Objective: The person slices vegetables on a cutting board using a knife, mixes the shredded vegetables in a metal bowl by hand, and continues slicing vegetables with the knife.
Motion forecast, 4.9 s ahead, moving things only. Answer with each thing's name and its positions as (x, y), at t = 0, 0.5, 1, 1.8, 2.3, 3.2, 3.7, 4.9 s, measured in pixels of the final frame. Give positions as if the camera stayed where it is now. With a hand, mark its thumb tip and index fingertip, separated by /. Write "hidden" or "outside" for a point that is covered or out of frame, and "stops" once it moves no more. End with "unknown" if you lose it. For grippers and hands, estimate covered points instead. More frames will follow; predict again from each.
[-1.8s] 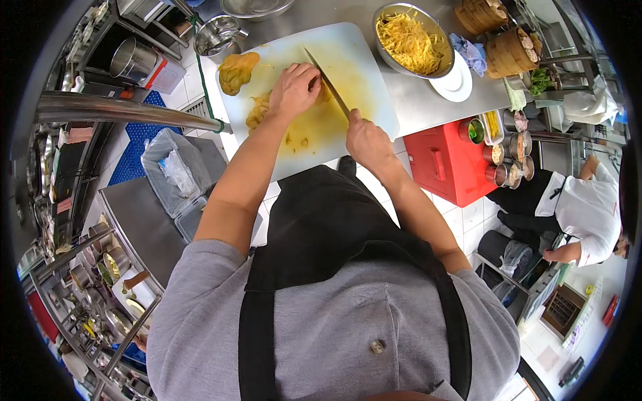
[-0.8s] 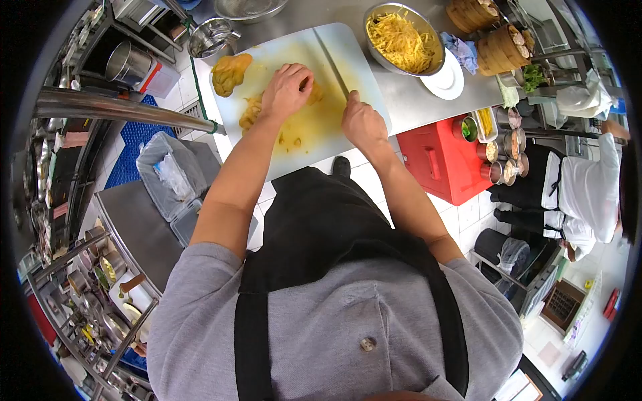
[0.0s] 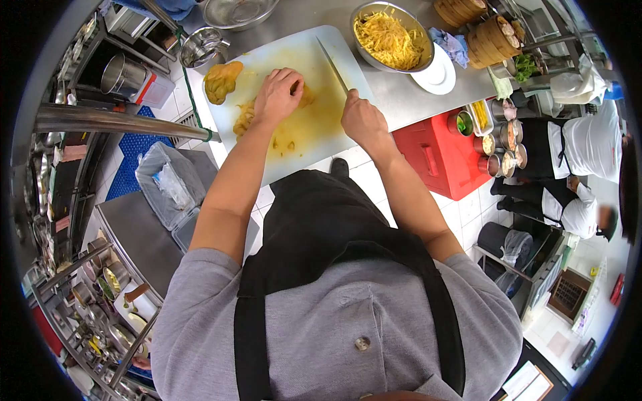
large knife with orange handle: (339, 77) (339, 74) (317, 96) (327, 94) (340, 77) (329, 89) (324, 107) (341, 84)
right hand: (351, 106)/(353, 105) (352, 105)/(355, 101) (337, 126)/(338, 115) (345, 122)/(346, 118) (351, 105)/(352, 105) (345, 117)/(346, 112) (344, 136)/(345, 128) (353, 109)/(355, 107)

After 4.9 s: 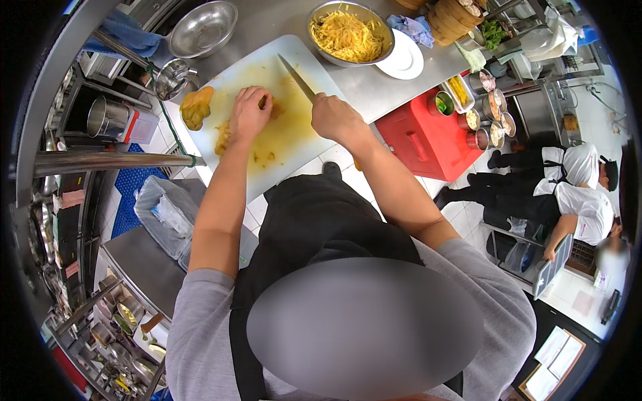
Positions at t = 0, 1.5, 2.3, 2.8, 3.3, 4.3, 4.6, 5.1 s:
large knife with orange handle: (305, 88) (290, 113) (296, 100) (296, 81) (300, 84) (337, 85) (336, 82) (331, 78)
left hand: (267, 99)/(267, 94) (266, 99)/(264, 95) (265, 100)/(264, 97) (265, 100)/(265, 97) (283, 99)/(281, 94) (307, 128)/(300, 133) stops
right hand: (321, 110)/(324, 108) (314, 136)/(316, 132) (318, 124)/(321, 121) (313, 105)/(317, 106) (319, 106)/(319, 110) (340, 115)/(344, 111) stops

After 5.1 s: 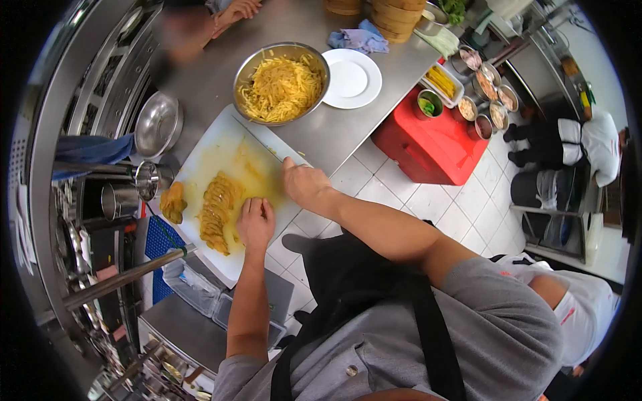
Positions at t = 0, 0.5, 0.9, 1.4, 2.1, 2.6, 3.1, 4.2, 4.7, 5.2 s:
large knife with orange handle: (273, 144) (268, 147) (261, 162) (273, 187) (261, 195) (246, 188) (246, 187) (233, 184) (250, 180) (239, 187)
left hand: (265, 201)/(261, 208) (261, 202)/(259, 206) (199, 205)/(199, 202) (248, 236)/(239, 229) (226, 208)/(225, 208) (208, 196)/(206, 192) (222, 188)/(220, 186) stops
right hand: (292, 179)/(295, 172) (295, 174)/(297, 162) (281, 180)/(289, 173) (297, 208)/(306, 203) (284, 218)/(293, 214) (275, 210)/(280, 203) (278, 212)/(277, 197) (260, 203)/(262, 195) (275, 206)/(278, 198) (260, 211)/(264, 204)

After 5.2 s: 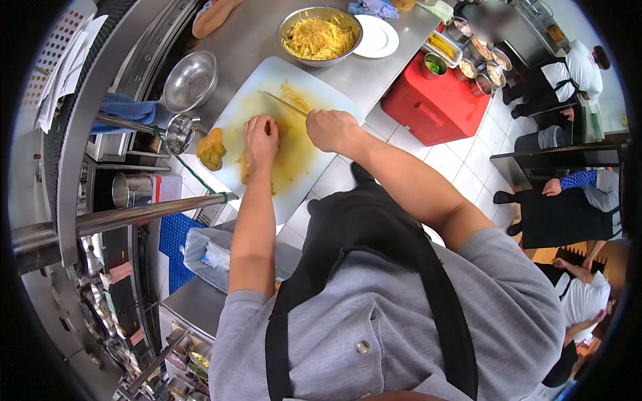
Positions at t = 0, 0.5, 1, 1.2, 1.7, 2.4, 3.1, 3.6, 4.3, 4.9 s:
large knife with orange handle: (296, 109) (291, 115) (305, 125) (300, 124) (290, 125) (286, 121) (295, 101) (296, 105) (303, 116) (298, 130)
right hand: (318, 128)/(319, 126) (311, 138)/(317, 131) (325, 144)/(325, 136) (327, 147)/(325, 140) (323, 141)/(321, 135) (314, 135)/(316, 132) (310, 130)/(311, 124) (307, 136)/(309, 130) (331, 140)/(331, 134) (333, 146)/(331, 141)

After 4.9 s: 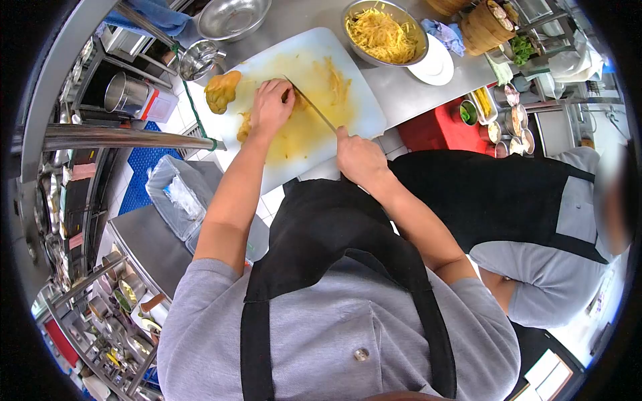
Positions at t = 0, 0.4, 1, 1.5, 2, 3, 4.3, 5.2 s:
large knife with orange handle: (320, 114) (305, 95) (328, 87) (323, 89) (321, 116) (336, 97) (330, 88) (348, 66)
left hand: (290, 91)/(289, 87) (291, 91)/(290, 87) (291, 92)/(290, 89) (290, 93)/(289, 88) (290, 93)/(290, 89) (290, 94)/(290, 90) (292, 94)/(291, 89) (306, 65)/(302, 51)
right hand: (346, 146)/(346, 141) (326, 122)/(329, 119) (345, 117)/(348, 118) (342, 120)/(344, 118) (346, 146)/(347, 140) (355, 128)/(357, 123) (348, 112)/(348, 114) (370, 89)/(368, 79)

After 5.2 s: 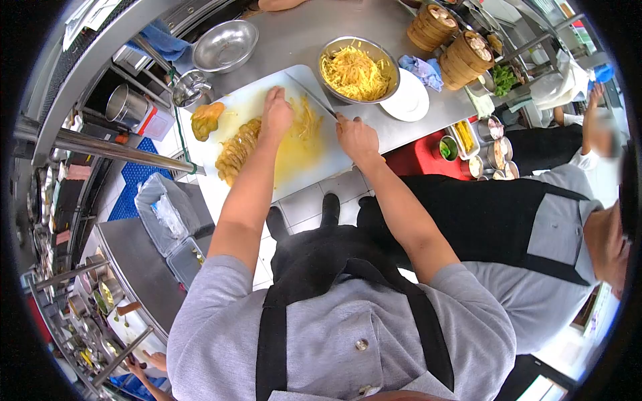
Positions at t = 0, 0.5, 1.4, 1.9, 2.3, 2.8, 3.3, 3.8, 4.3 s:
large knife with orange handle: (321, 103) (346, 150) (346, 129) (398, 133) (338, 144) (315, 144) (302, 140) stops
small bunch of cut vegetable strips: (304, 119) (309, 131) (353, 82) hidden hidden hidden hidden hidden hidden
heap of shredded yellow vegetables: (355, 73) (355, 73) (355, 73) (355, 73) (355, 73) (355, 73) (352, 72) (341, 90) (347, 88)
left hand: (283, 101)/(281, 88) (300, 105)/(286, 94) (326, 65)/(321, 47) (353, 29)/(353, 31) (257, 83)/(257, 75) (253, 138)/(241, 121) (337, 52)/(330, 38) (355, 53)/(343, 57) (351, 56)/(342, 59)
right hand: (338, 126)/(339, 116) (357, 167)/(361, 175) (352, 142)/(356, 152) (403, 163)/(405, 174) (351, 170)/(357, 172) (334, 170)/(339, 164) (357, 71)/(371, 69) (342, 66)/(354, 65) (361, 65)/(363, 51)

